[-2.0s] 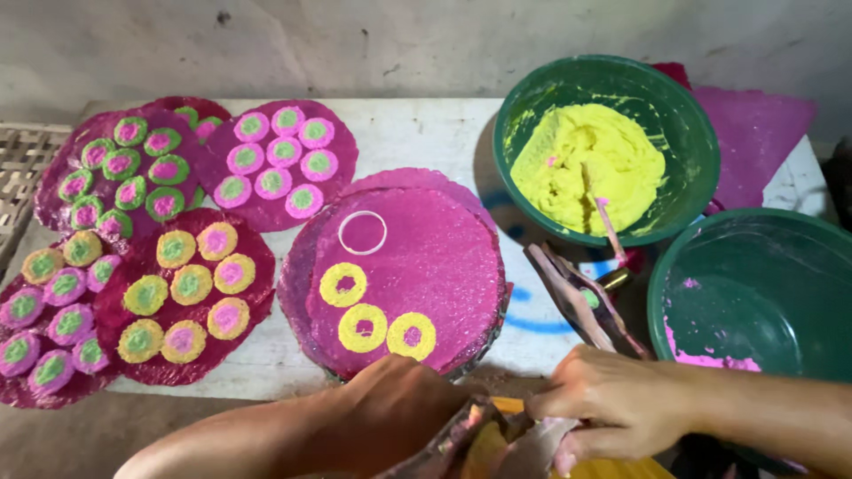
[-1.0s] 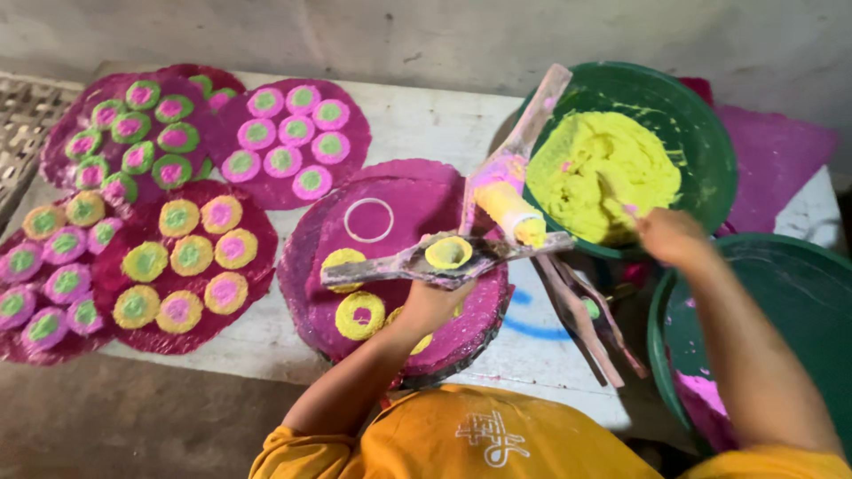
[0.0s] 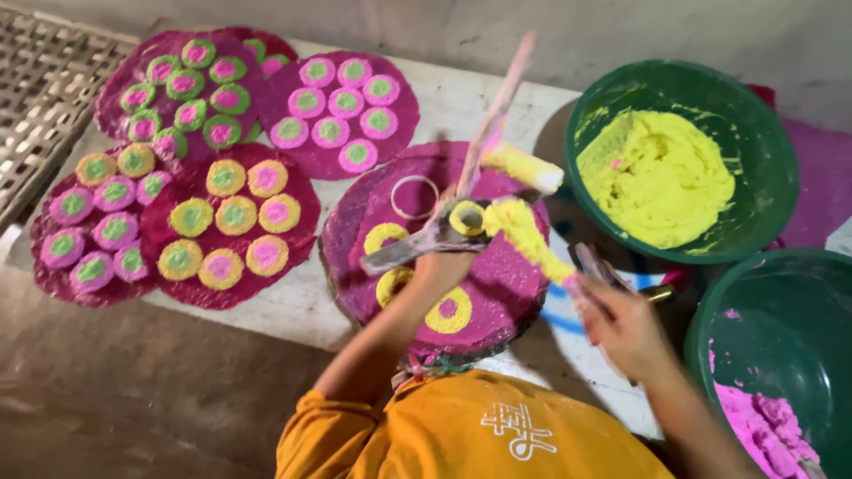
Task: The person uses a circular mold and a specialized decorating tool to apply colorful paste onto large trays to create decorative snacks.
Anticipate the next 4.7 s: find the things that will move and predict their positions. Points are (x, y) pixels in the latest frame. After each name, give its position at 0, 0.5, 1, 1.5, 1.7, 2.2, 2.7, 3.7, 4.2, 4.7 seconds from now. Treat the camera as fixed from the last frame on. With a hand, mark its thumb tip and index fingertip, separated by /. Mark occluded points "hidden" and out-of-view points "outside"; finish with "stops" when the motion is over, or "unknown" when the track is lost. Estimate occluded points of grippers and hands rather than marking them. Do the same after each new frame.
wooden press handle with brass barrel: (462, 224) (462, 271) (410, 213) (423, 207) (455, 235) (430, 249) (401, 213) (485, 281) (433, 329) (476, 269)
wooden press plunger: (490, 144) (519, 217) (425, 143) (437, 146) (497, 174) (483, 190) (422, 139) (609, 237) (469, 320) (529, 270)
pink-handled spatula: (566, 279) (533, 285) (488, 270) (509, 263) (519, 231) (505, 242) (534, 231) (615, 208) (646, 200) (646, 200)
left hand: (477, 222)/(466, 199) (488, 271)/(485, 243) (425, 206)/(412, 182) (432, 202)/(401, 158) (445, 225)/(435, 181) (441, 225)/(450, 217) (423, 203)/(401, 174) (504, 310)/(514, 277) (474, 340)/(476, 312) (380, 218)/(368, 191)
right hand: (592, 302)/(581, 281) (515, 288)/(496, 266) (493, 285)/(491, 262) (519, 281)/(526, 265) (530, 249)/(529, 236) (539, 256)/(526, 241) (546, 246)/(533, 227) (593, 251)/(585, 196) (480, 336)/(471, 292) (527, 351)/(520, 292)

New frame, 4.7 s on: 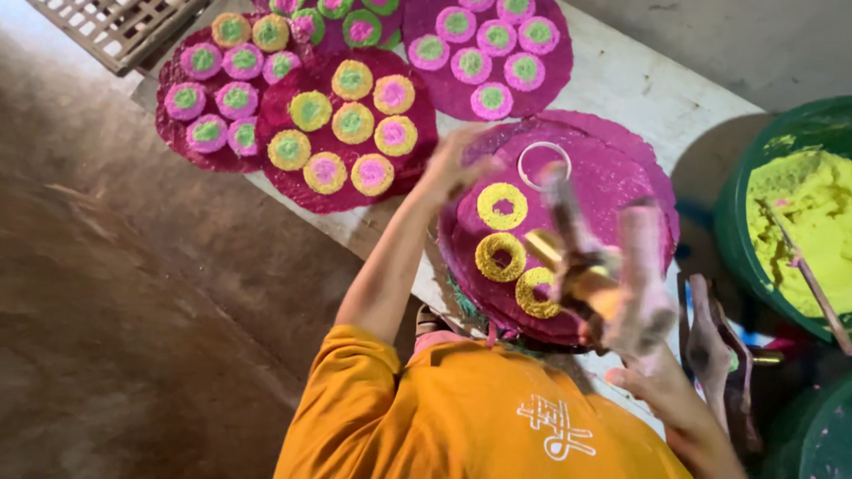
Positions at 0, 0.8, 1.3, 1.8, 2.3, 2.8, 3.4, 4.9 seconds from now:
wooden press handle with brass barrel: (575, 270) (661, 268) (661, 273) (560, 277) (547, 252) (522, 246) (504, 232) (682, 266)
wooden press plunger: (639, 293) (720, 324) (721, 334) (627, 281) (596, 220) (553, 218) (541, 216) (750, 295)
white ring mold: (545, 165) (545, 165) (507, 226) (504, 245) (504, 245) (504, 245) (504, 245) (517, 206)
left hand: (494, 183)/(489, 149) (466, 272)/(426, 235) (506, 261)/(511, 252) (495, 201)/(527, 169) (449, 169)/(469, 149) (434, 162)/(450, 158) (425, 139)/(449, 151) (514, 245)/(520, 175)
right hand: (611, 377)/(613, 309) (649, 365)/(641, 320) (649, 365)/(642, 320) (654, 319)/(596, 311) (649, 253)/(628, 281) (598, 246)/(640, 296) (573, 244)/(589, 280) (782, 341)/(675, 320)

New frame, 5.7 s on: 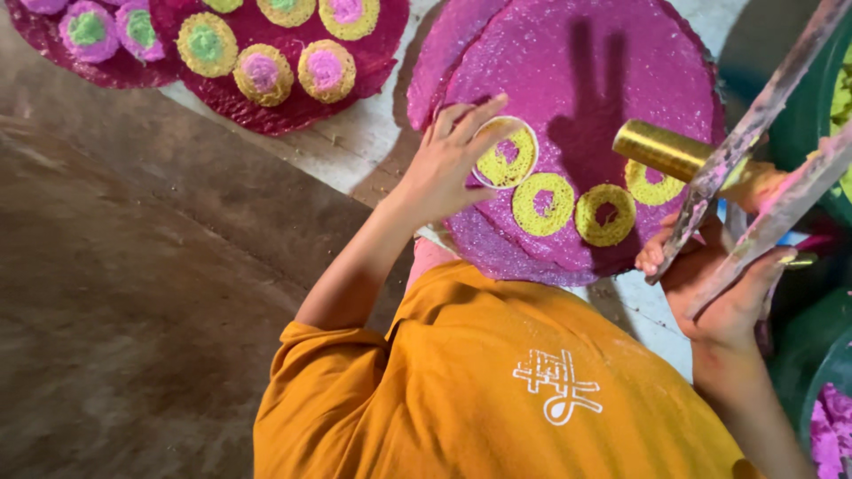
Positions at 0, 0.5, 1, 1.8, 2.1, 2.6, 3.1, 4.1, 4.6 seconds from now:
wooden press handle with brass barrel: (712, 173) (724, 178) (723, 177) (730, 182) (731, 182) (737, 187) (686, 154) (520, 87) (506, 79)
wooden press plunger: (792, 202) (800, 212) (796, 210) (794, 220) (796, 220) (798, 227) (754, 178) (549, 60) (535, 54)
white ring mold: (505, 152) (508, 153) (511, 151) (519, 78) stops
left hand: (491, 195)/(519, 127) (484, 210)/(510, 184) (502, 193)/(500, 94) (496, 192)/(508, 119) (490, 197)/(499, 114) (501, 188)/(504, 107) (499, 121)/(502, 87) outside outside
right hand: (801, 267)/(686, 237) (799, 271)/(684, 241) (791, 274)/(682, 243) (788, 275)/(688, 241) (786, 277)/(681, 242) (791, 280)/(694, 241) (765, 239)/(671, 207) (586, 76)/(620, 133) (567, 79)/(582, 112)

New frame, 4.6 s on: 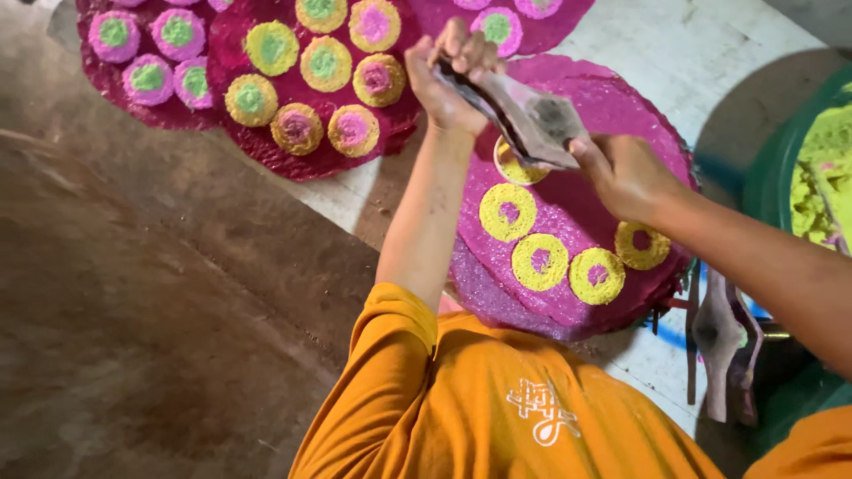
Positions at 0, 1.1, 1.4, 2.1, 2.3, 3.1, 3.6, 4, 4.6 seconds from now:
wooden press handle with brass barrel: (519, 140) (752, 255) (636, 363) (644, 424) (595, 284) (765, 98) (771, 113) (720, 41) (666, 211)
wooden press plunger: (546, 120) (812, 269) (678, 369) outside outside outside outside outside (766, 173)
pink-handled spatula: (833, 233) (833, 233) (833, 233) (833, 233) (833, 233) outside (826, 143) outside (784, 254)
white ring mold: (522, 157) (592, 180) (596, 192) stops
left hand: (431, 37)/(453, 59) (592, 218)/(616, 115) (612, 392)/(672, 330) (591, 359)/(583, 358) (611, 350)/(614, 324) (794, 126)/(789, 99) (810, 128)/(801, 116) (753, 71)/(734, 38) (678, 233)/(698, 181)
right hand: (575, 142)/(587, 169) (777, 333)/(718, 292) (695, 425)/(744, 365) outside outside outside (827, 151)/(814, 146) outside (758, 264)/(759, 250)

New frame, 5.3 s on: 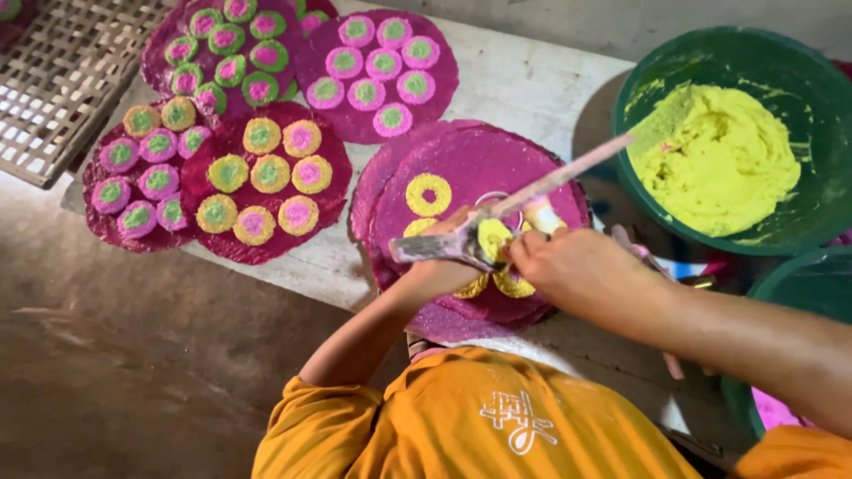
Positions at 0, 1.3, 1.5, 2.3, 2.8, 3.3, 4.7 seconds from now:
wooden press handle with brass barrel: (487, 242) (466, 200) (545, 275) (491, 275) (587, 212) (501, 282) (481, 220)
wooden press plunger: (535, 197) (527, 136) (645, 224) (565, 268) (649, 244) (557, 262) (510, 207)
pink-handled spatula: (559, 250) (710, 226) (706, 251) stops
left hand: (502, 230)/(497, 197) (496, 233)/(494, 206) (544, 306)/(564, 279) (519, 308)/(536, 269) (470, 259)/(482, 248) (405, 179)/(471, 148) (405, 149)/(423, 152)
right hand: (550, 262)/(537, 245) (691, 220)/(728, 174) (671, 228)/(647, 152) (573, 329)/(578, 227) (615, 310)/(597, 274) (615, 282)/(575, 292) (545, 228)/(566, 263)

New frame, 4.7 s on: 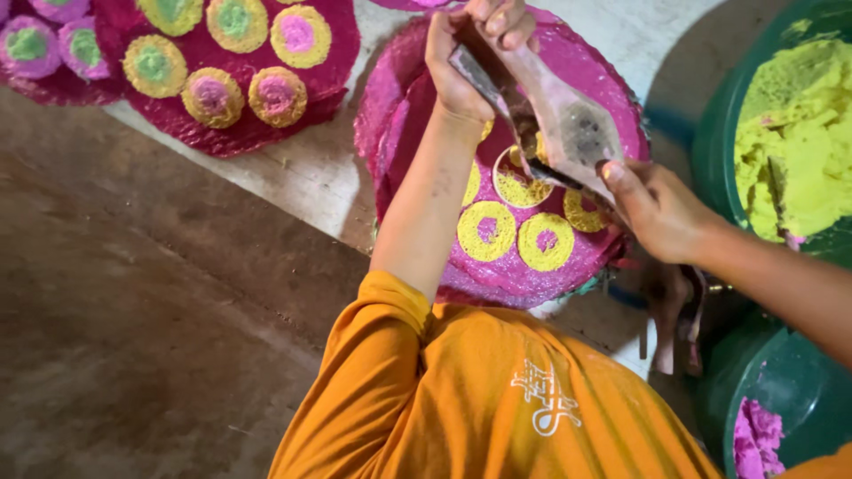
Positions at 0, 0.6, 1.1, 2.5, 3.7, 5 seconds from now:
wooden press handle with brass barrel: (535, 144) (669, 186) (761, 239) (612, 129) (808, 173) (617, 371)
wooden press plunger: (580, 133) (754, 191) (829, 280) (648, 114) outside (701, 443)
white ring mold: (523, 176) (523, 176) (550, 154) (584, 138) (596, 142) (740, 171)
left hand: (450, 12)/(478, 24) (549, 141)/(543, 65) (533, 189)/(540, 90) (536, 6)/(556, 29) (569, 178)/(613, 96) (605, 355)/(616, 341)
right hand: (613, 168)/(616, 208) (802, 239)/(703, 228) (844, 340)/(715, 287) (680, 133)/(672, 196) outside/(770, 241) (754, 470)/(789, 396)

